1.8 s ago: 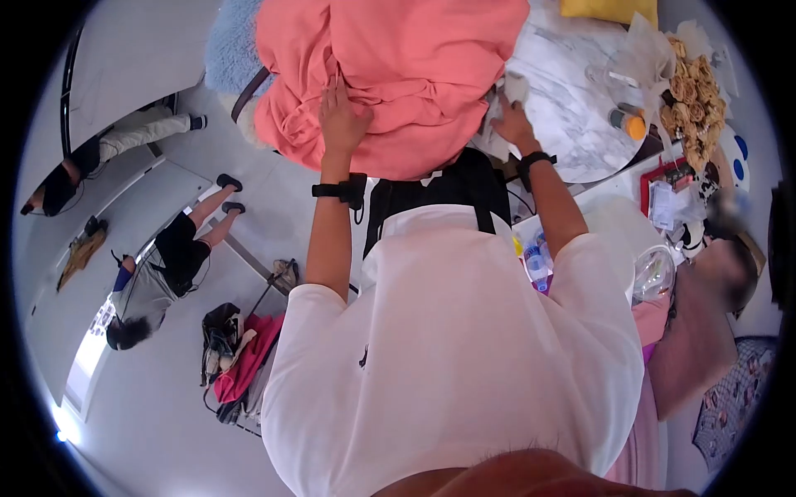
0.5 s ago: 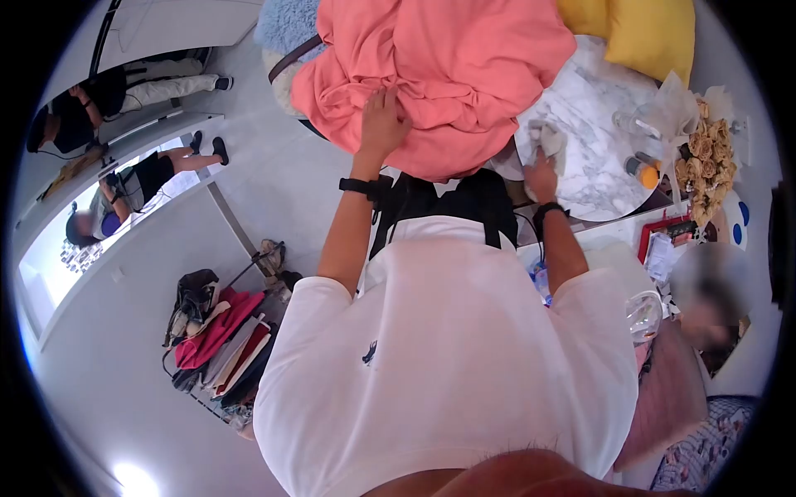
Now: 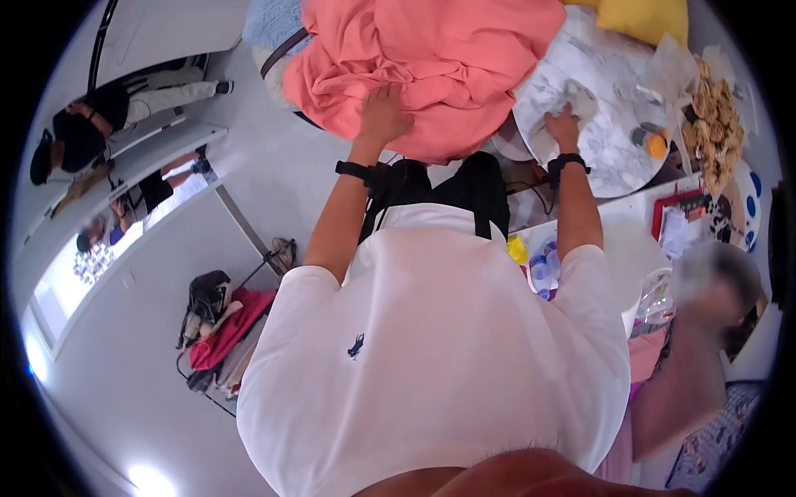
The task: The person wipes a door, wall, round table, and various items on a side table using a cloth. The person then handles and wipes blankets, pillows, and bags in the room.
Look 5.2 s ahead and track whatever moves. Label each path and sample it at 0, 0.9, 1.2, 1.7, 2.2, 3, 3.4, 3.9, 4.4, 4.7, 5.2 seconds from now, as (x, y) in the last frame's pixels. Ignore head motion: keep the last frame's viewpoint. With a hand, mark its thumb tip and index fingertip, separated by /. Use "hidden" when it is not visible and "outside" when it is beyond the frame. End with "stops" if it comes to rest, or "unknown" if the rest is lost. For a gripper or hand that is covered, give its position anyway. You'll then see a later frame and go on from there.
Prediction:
light grey cleaning cloth: (572, 106) (407, 40) (261, 88) (276, 126) (271, 135) (223, 119) (277, 101) (236, 60) (266, 107) (247, 99) (211, 111)
dark brown leather belt: (282, 51) (282, 51) (282, 51) (282, 56) (290, 90) (281, 52) (325, 57) (313, 57) (294, 55) (246, 47) (279, 67)
left hand: (407, 116)/(399, 84) (354, 115)/(341, 64) (278, 106)/(279, 75) (267, 132)/(268, 115) (268, 139)/(260, 106) (222, 124)/(213, 107) (272, 103)/(278, 88) (233, 50)/(233, 39) (260, 104)/(268, 93) (238, 96)/(241, 87) (211, 115)/(207, 98)
right hand: (543, 117)/(571, 103) (408, 94)/(424, 76) (240, 105)/(244, 69) (266, 79)/(259, 60) (274, 109)/(287, 93) (316, 60)/(334, 61) (307, 75)/(347, 61) (293, 76)/(314, 65) (276, 75)/(280, 63) (225, 73)/(222, 62) (304, 99)/(301, 86)

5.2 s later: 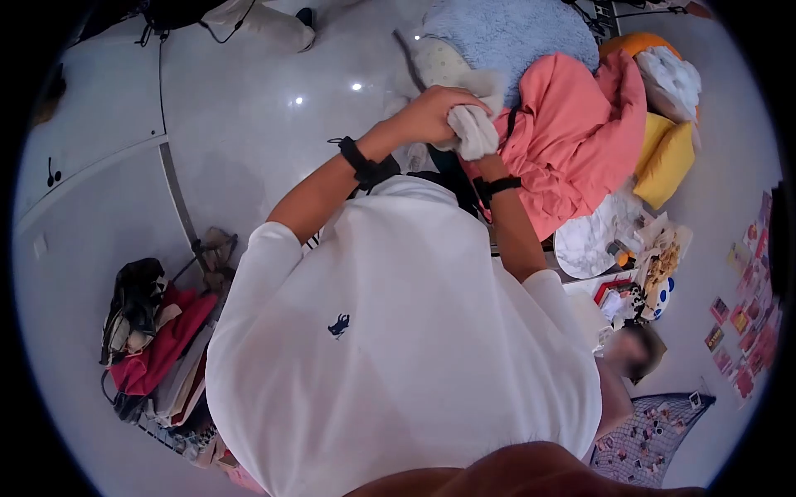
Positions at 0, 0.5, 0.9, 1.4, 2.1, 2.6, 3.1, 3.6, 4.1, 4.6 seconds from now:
light grey cleaning cloth: (473, 129) (481, 161) (472, 143) (430, 61) (430, 94) (441, 75) (438, 71) (436, 100) (265, 171) (184, 237)
dark brown leather belt: (414, 72) (470, 83) (460, 85) (468, 86) (437, 41) (429, 31) (426, 29) (424, 43) (404, 87) (404, 87)
left hand: (460, 128)/(485, 113) (462, 155)/(481, 140) (459, 142)/(467, 131) (435, 85)/(447, 68) (425, 101)/(422, 84) (432, 89)/(436, 59) (427, 75)/(428, 50) (429, 114)/(426, 94) (270, 186)/(248, 157) (188, 253)/(173, 241)
right hand: (450, 137)/(451, 121) (518, 105)/(521, 101) (484, 125)/(486, 117) (471, 94)/(478, 86) (449, 61)/(458, 49) (449, 58)/(459, 43) (446, 54)/(460, 42) (441, 67)/(447, 46) (275, 169)/(250, 152) (186, 221)/(179, 218)

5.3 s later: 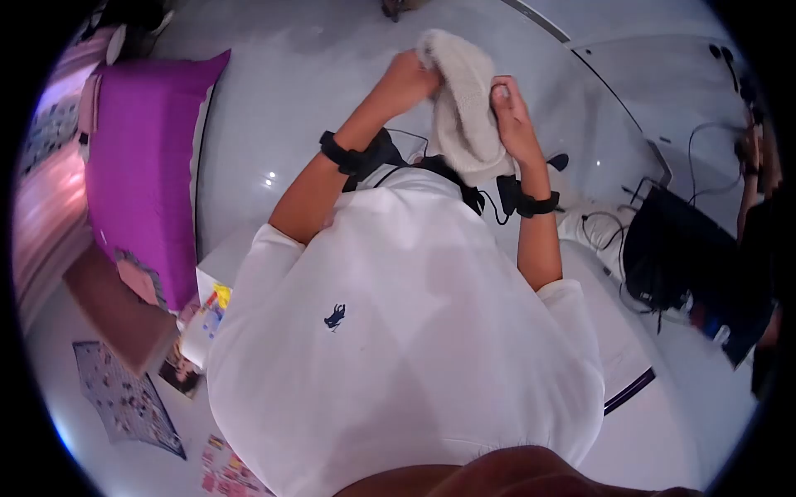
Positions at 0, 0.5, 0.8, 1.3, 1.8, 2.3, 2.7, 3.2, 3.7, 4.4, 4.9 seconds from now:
light grey cleaning cloth: (463, 102) (467, 53) (512, 20) outside hidden hidden hidden outside outside hidden outside
left hand: (447, 77)/(452, 64) (431, 33)/(426, 15) (481, 62)/(505, 33) outside unknown
right hand: (491, 94)/(487, 92) (476, 54)/(473, 32) (508, 11)/outside outside unknown

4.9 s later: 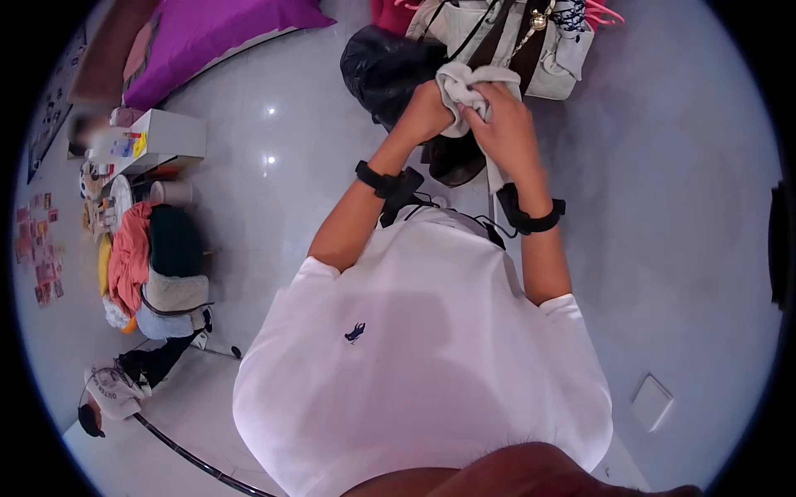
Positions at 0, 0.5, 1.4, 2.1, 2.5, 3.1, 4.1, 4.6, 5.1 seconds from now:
light grey cleaning cloth: (470, 89) (467, 120) (507, 83) (511, 114) (517, 86) (527, 102) (527, 58) (518, 58) (442, 109)
left hand: (462, 105)/(465, 84) (459, 136)/(468, 109) (552, 314)/(537, 274) (527, 356)/(558, 312) (429, 276)/(486, 257) (512, 89)/(510, 73) (502, 82)/(506, 55) (498, 104)/(502, 75) (422, 149)/(435, 111)
right hand: (466, 106)/(474, 84) (475, 121)/(476, 95) (526, 88)/(532, 63) (529, 107)/(529, 85) (534, 95)/(541, 71) (528, 111)/(540, 94) (532, 75)/(546, 43) (513, 57)/(542, 37) (441, 109)/(458, 77)

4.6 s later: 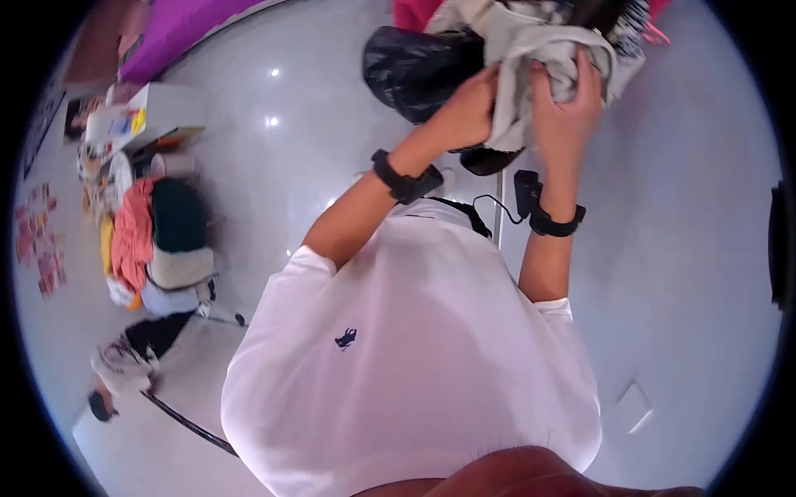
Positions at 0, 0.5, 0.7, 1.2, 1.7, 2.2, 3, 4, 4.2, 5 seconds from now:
light grey cleaning cloth: (542, 68) (455, 114) (337, 103) (189, 166) (155, 192) (154, 271) (153, 275) (156, 225) (159, 212) (159, 200)
left hand: (514, 111)/(522, 80) (431, 156)/(447, 114) (327, 145)/(335, 111) (182, 186)/(171, 186) (154, 200)/(144, 188) (157, 270)/(154, 277) (156, 272)/(148, 275) (157, 247)/(160, 255) (163, 248)/(162, 255) (169, 250)/(162, 252)
right hand: (537, 68)/(572, 48) (453, 114)/(473, 80) (334, 112)/(343, 65) (209, 159)/(203, 146) (157, 182)/(150, 176) (148, 220)/(146, 219) (157, 276)/(150, 274) (160, 229)/(156, 234) (161, 210)/(156, 214) (162, 201)/(158, 203)

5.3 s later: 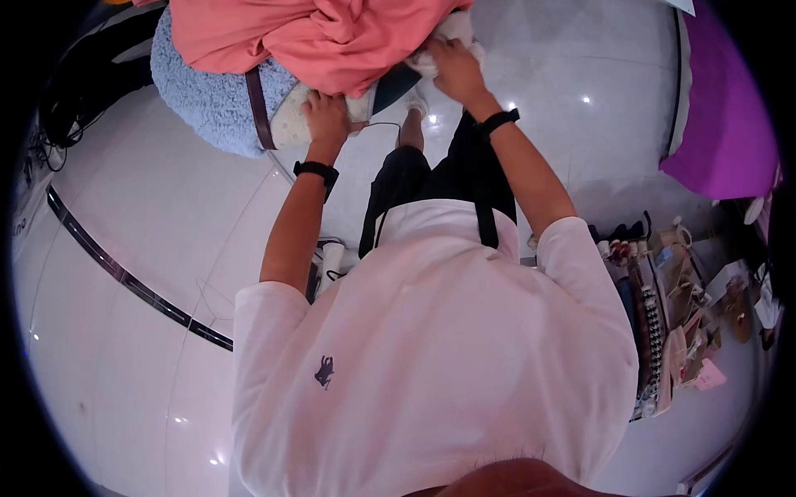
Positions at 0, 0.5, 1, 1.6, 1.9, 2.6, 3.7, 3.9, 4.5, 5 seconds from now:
light grey cleaning cloth: (445, 45) (462, 31) (496, 29) outside outside outside hidden hidden hidden hidden
left hand: (360, 127)/(335, 93) (361, 125)/(334, 93) (374, 107)/(346, 84) outside outside outside outside unknown
right hand: (441, 64)/(432, 40) (469, 48)/(454, 27) (519, 30)/(514, 7) outside outside outside unknown

